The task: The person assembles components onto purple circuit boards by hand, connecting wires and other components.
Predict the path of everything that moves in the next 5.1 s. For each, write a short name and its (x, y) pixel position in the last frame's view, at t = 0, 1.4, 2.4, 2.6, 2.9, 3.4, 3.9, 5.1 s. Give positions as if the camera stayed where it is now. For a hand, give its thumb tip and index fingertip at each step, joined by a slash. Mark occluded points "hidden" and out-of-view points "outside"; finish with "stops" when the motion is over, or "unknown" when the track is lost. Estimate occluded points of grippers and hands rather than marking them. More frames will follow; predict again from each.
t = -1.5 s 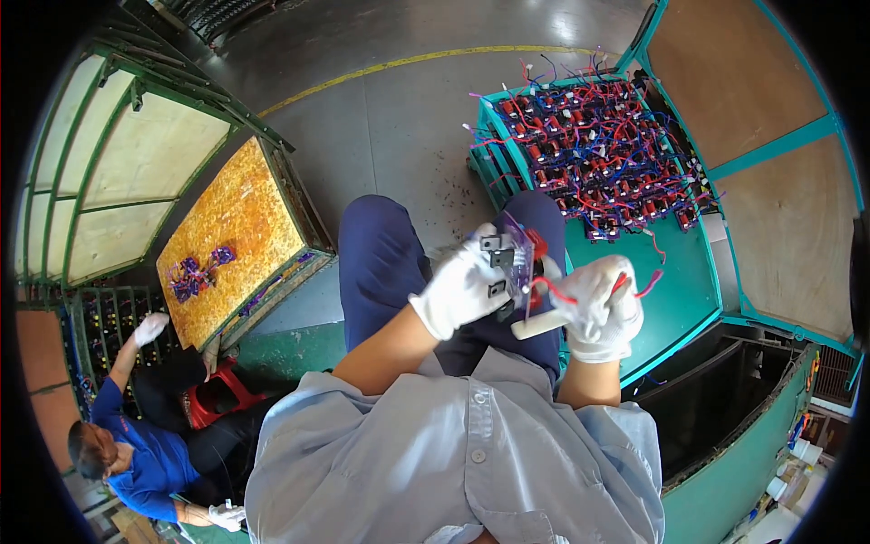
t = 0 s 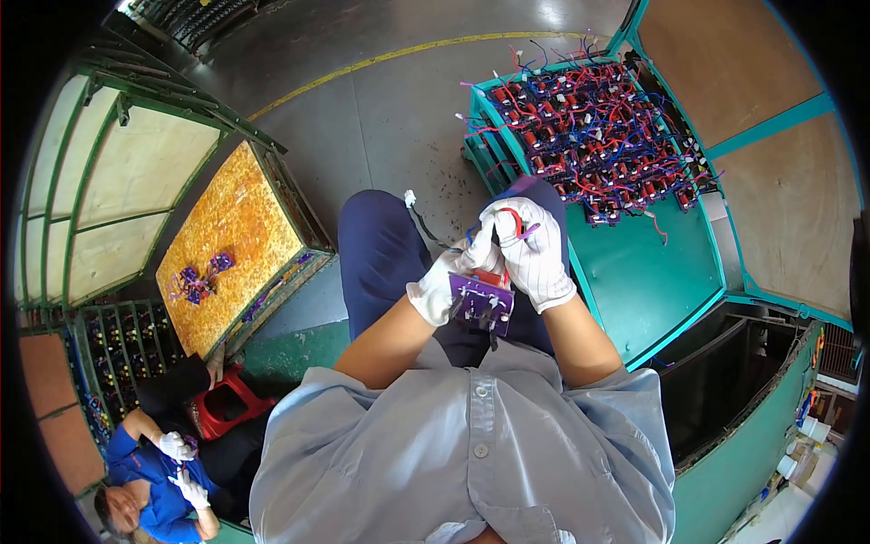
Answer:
purple circuit board with red and blue wires: (481, 299) (498, 271) (537, 254) (532, 262) (521, 245) (474, 230) (478, 223) (469, 228)
flat white stick tool: hidden (509, 301) hidden hidden hidden hidden hidden (517, 284)
left hand: (480, 220)/(507, 220) (485, 246)/(485, 249) (513, 274)/(514, 229) (516, 326)/(501, 202) (525, 324)/(492, 198) (438, 213)/(480, 222) (477, 246)/(463, 235) (468, 261)/(439, 204)
right hand: (496, 209)/(494, 205) (516, 255)/(506, 235) (566, 251)/(531, 221) (564, 280)/(537, 201) (560, 253)/(527, 194) (483, 253)/(501, 184) (484, 240)/(496, 198) (476, 294)/(495, 221)

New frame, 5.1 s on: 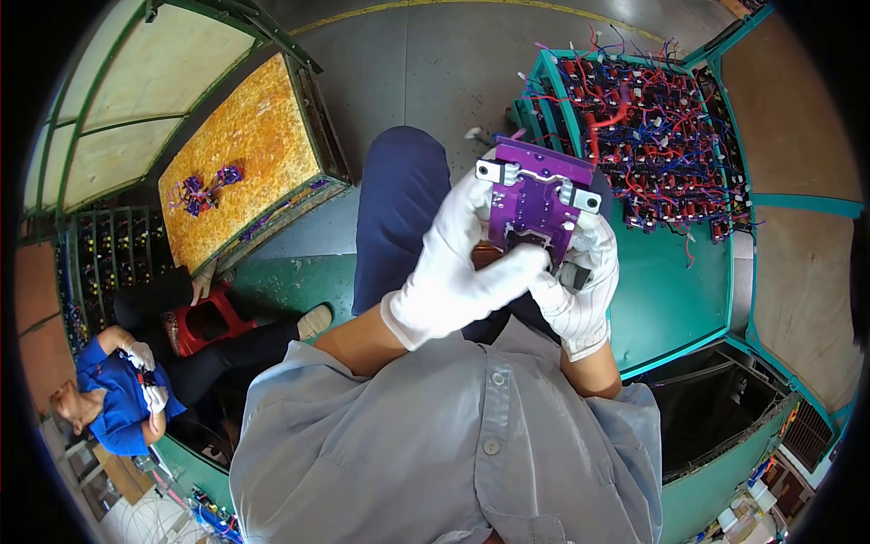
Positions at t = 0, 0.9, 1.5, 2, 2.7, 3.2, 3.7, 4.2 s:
purple circuit board with red and blue wires: (536, 201) (527, 199) (535, 201) (541, 209) (594, 282) (620, 306) (616, 291) (650, 302)
flat white stick tool: (570, 276) (524, 299) (523, 286) (526, 278) hidden hidden hidden hidden
left hand: (528, 238)/(510, 164) (478, 200)/(504, 171) (391, 180)/(485, 175) (401, 203)/(490, 186) (552, 276)/(574, 269) (614, 253)/(627, 245) (614, 232)/(596, 222) (628, 230)/(610, 216)
right hand: (523, 275)/(563, 201) (580, 220)/(554, 184) (642, 229)/(577, 189) (644, 240)/(565, 198) (630, 253)/(593, 225) (633, 296)/(629, 293) (612, 294)/(640, 288) (650, 305)/(663, 295)

